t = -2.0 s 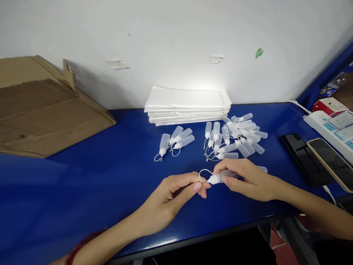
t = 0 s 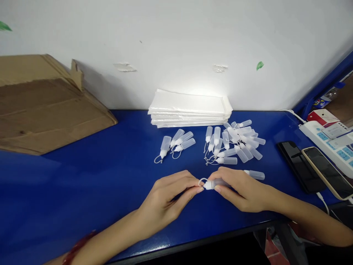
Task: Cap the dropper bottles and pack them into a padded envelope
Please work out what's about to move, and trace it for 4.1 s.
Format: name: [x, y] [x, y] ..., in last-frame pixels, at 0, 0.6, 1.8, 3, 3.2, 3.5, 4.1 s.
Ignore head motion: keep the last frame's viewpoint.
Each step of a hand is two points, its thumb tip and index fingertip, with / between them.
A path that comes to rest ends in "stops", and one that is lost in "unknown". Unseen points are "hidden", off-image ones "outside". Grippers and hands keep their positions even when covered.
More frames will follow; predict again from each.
translucent dropper bottle: [216, 184] [193, 144] [184, 139] [180, 141] stops
translucent dropper bottle: [209, 133] [209, 133] [197, 133] [222, 167] [223, 166] [225, 171] [225, 176]
left hand: [201, 187]/[208, 188] [182, 153]/[180, 157] [177, 147]/[175, 146] [194, 172]/[200, 168] [196, 174]/[201, 173] [199, 181]/[205, 179] [198, 183]/[205, 181]
right hand: [217, 187]/[206, 185] [233, 144]/[225, 140] [211, 132]/[203, 136] [215, 166]/[208, 165] [214, 167]/[211, 164] [214, 173]/[214, 172] [211, 179]/[213, 180]

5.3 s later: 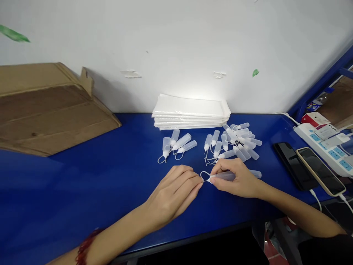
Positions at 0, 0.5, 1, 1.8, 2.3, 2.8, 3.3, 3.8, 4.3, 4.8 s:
translucent dropper bottle: [223, 177] [221, 181] [220, 180] [191, 144] [191, 142] [190, 146] stops
translucent dropper bottle: [208, 142] [208, 142] [208, 142] [208, 143] [212, 142] [220, 165] [218, 171] [218, 173] [216, 177] [214, 187]
left hand: [199, 184]/[206, 183] [198, 187]/[205, 187] [200, 185]/[202, 184] [180, 151]/[178, 156] [185, 157]/[180, 162] [196, 174]/[198, 177] [196, 178]/[201, 178] [197, 181]/[202, 183] [198, 183]/[203, 185] [199, 189]/[201, 196]
right hand: [210, 180]/[213, 182] [207, 182]/[211, 187] [207, 184]/[207, 184] [214, 143]/[206, 145] [214, 143]/[205, 144] [223, 166]/[211, 163] [219, 173]/[210, 171] [218, 177]/[209, 175] [220, 178]/[209, 179] [213, 188]/[208, 188]

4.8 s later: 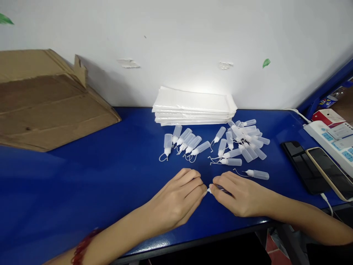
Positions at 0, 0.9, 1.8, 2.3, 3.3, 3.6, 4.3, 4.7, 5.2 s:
translucent dropper bottle: [219, 189] [222, 202] [221, 189] [222, 200] [221, 190] [206, 155] [191, 143] stops
translucent dropper bottle: [232, 153] [232, 153] [232, 153] [232, 153] [232, 153] [232, 154] [231, 155] [230, 153] [221, 172]
left hand: [203, 191]/[205, 198] [204, 201]/[210, 209] [205, 188]/[208, 189] [201, 202]/[204, 212] [204, 192]/[209, 198] [186, 165]/[191, 167] [188, 158]/[189, 156] [196, 172]/[200, 169] [202, 183]/[205, 178]
right hand: [218, 191]/[213, 190] [213, 207]/[220, 204] [212, 194]/[215, 186] [222, 198]/[215, 196] [216, 189]/[217, 188] [228, 164]/[226, 157] [240, 155]/[232, 156] [239, 154]/[227, 151] [227, 174]/[218, 168]

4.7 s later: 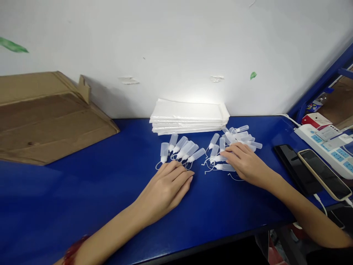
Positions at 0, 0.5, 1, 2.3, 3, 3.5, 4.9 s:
translucent dropper bottle: [223, 158] [214, 176] [215, 173] [216, 195] [220, 183] [217, 195] [214, 197]
left hand: [190, 178]/[195, 175] [196, 188]/[200, 184] [196, 189]/[200, 190] [194, 187]/[200, 186] [197, 198]/[201, 203] [197, 206]/[204, 206] [201, 200]/[204, 205]
right hand: [233, 159]/[221, 156] [219, 178]/[211, 173] [221, 175]/[214, 170] [215, 201]/[210, 197] [213, 189]/[218, 184] [211, 205]/[216, 195] [206, 201]/[214, 199]

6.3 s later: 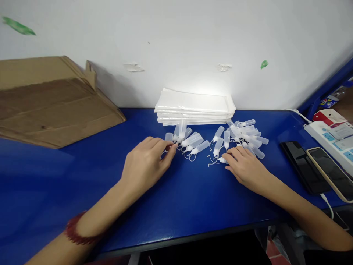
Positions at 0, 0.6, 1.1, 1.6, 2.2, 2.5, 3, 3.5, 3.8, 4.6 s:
translucent dropper bottle: [228, 160] [223, 167] [225, 171] [223, 178] [223, 187] [224, 188] [223, 189] [222, 185] [224, 180] [222, 181]
left hand: [177, 146]/[173, 148] [200, 175]/[205, 164] [200, 178]/[200, 184] [201, 184]/[205, 193] [201, 189]/[204, 206] [201, 192]/[204, 210] [203, 192]/[205, 208] [205, 188]/[208, 197] [205, 182]/[211, 184] [208, 180]/[205, 188]
right hand: [228, 163]/[224, 159] [225, 170]/[215, 166] [225, 173]/[216, 173] [219, 186]/[218, 181] [219, 195]/[218, 192] [220, 196]/[217, 193] [219, 196]/[220, 199] [215, 190]/[218, 193] [216, 184]/[219, 184] [212, 182]/[214, 182]

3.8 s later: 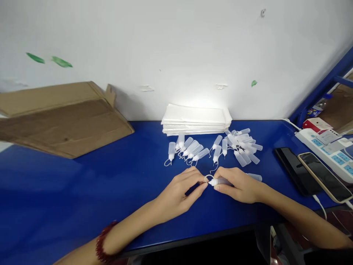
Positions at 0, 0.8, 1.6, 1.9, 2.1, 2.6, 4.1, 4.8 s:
translucent dropper bottle: [222, 182] [220, 183] [219, 180] [201, 155] [188, 140] stops
translucent dropper bottle: [224, 146] [224, 146] [224, 146] [224, 146] [224, 146] [225, 144] [226, 169] [221, 179]
left hand: [205, 184]/[211, 187] [208, 183]/[205, 191] [205, 183]/[205, 188] [186, 161]/[186, 165] [176, 148]/[175, 151] [183, 155]/[185, 150] [202, 178]/[206, 170] [202, 183]/[209, 182]
right hand: [215, 186]/[217, 187] [212, 185]/[213, 185] [214, 185]/[213, 182] [219, 176]/[216, 167] [222, 172]/[217, 167] [218, 157]/[216, 158] [220, 173]/[221, 170] [215, 181]/[215, 182]

